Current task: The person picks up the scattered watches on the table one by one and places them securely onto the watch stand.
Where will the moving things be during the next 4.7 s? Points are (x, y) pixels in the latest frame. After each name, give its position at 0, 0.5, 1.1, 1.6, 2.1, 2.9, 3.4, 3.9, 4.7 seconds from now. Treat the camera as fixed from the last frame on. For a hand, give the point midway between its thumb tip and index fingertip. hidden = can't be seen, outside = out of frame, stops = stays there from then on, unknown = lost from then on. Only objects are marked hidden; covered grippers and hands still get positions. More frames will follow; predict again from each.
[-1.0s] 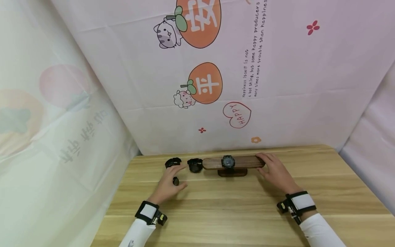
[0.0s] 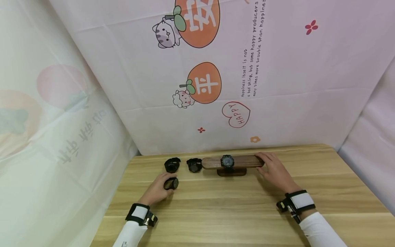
slim black watch with round glossy face: (172, 183) (171, 184) (172, 184) (171, 183) (173, 182) (177, 179) (180, 176) (184, 174) (189, 169)
left hand: (179, 182) (179, 182) (180, 182) (179, 181) (181, 180) (183, 177) (186, 175) (190, 173) (194, 169)

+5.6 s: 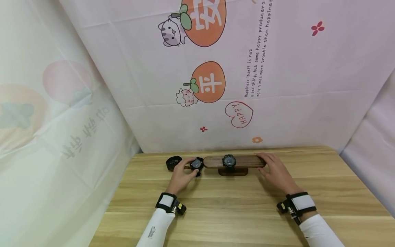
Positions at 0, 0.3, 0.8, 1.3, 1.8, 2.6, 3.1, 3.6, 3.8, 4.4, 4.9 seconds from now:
slim black watch with round glossy face: (196, 164) (197, 164) (199, 162) (201, 161) (203, 161) (205, 161) (206, 161) (207, 162) (208, 162) stops
left hand: (201, 164) (202, 164) (204, 162) (206, 161) (207, 161) (210, 162) (211, 161) (211, 162) (212, 162) (215, 162) (215, 162)

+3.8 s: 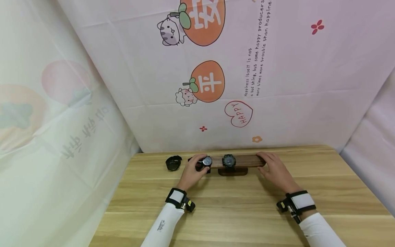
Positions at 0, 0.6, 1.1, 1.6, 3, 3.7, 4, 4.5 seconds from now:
dark wooden watch stand: (233, 163) (233, 163) (233, 163) (233, 163) (230, 164) (227, 164) stops
right hand: (261, 161) (261, 161) (261, 161) (261, 161) (257, 162) (254, 163) stops

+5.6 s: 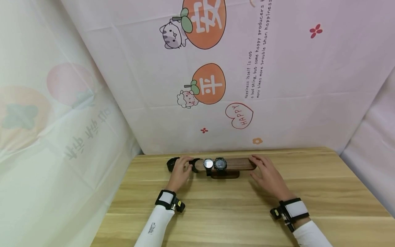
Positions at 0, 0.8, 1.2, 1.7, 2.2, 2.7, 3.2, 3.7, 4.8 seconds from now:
chunky black sports watch: (194, 165) (194, 168) (194, 170) (193, 172) (192, 173) (193, 177) (201, 181) (211, 183) (228, 184)
left hand: (197, 162) (198, 167) (198, 169) (195, 170) (193, 169) (193, 173) (201, 175) (211, 177) (228, 177)
right hand: (254, 166) (261, 173) (260, 176) (258, 178) (257, 179) (256, 180) (252, 182) (243, 184) (231, 183)

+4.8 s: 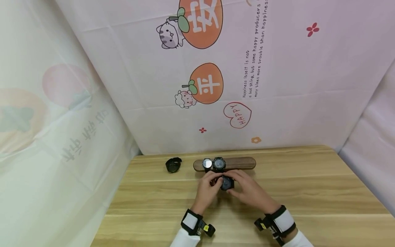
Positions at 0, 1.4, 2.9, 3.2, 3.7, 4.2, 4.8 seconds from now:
chunky black sports watch: (226, 183) (234, 181) (229, 181) (229, 183) stops
left hand: (227, 176) (233, 183) (233, 181) (233, 183) (233, 185) (231, 183) (213, 171)

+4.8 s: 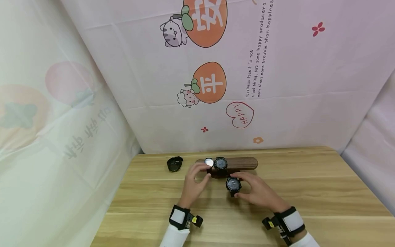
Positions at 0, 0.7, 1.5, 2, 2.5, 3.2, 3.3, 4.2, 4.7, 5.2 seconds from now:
chunky black sports watch: (233, 185) (237, 183) (245, 179) (249, 177) (253, 175) (259, 175) (261, 174) (264, 169) (263, 167) (262, 165)
left hand: (215, 171) (201, 167) stops
right hand: (237, 185) (239, 184) (248, 180) (251, 177) (256, 175) (263, 174) (264, 174) (268, 169) (267, 167) (265, 165)

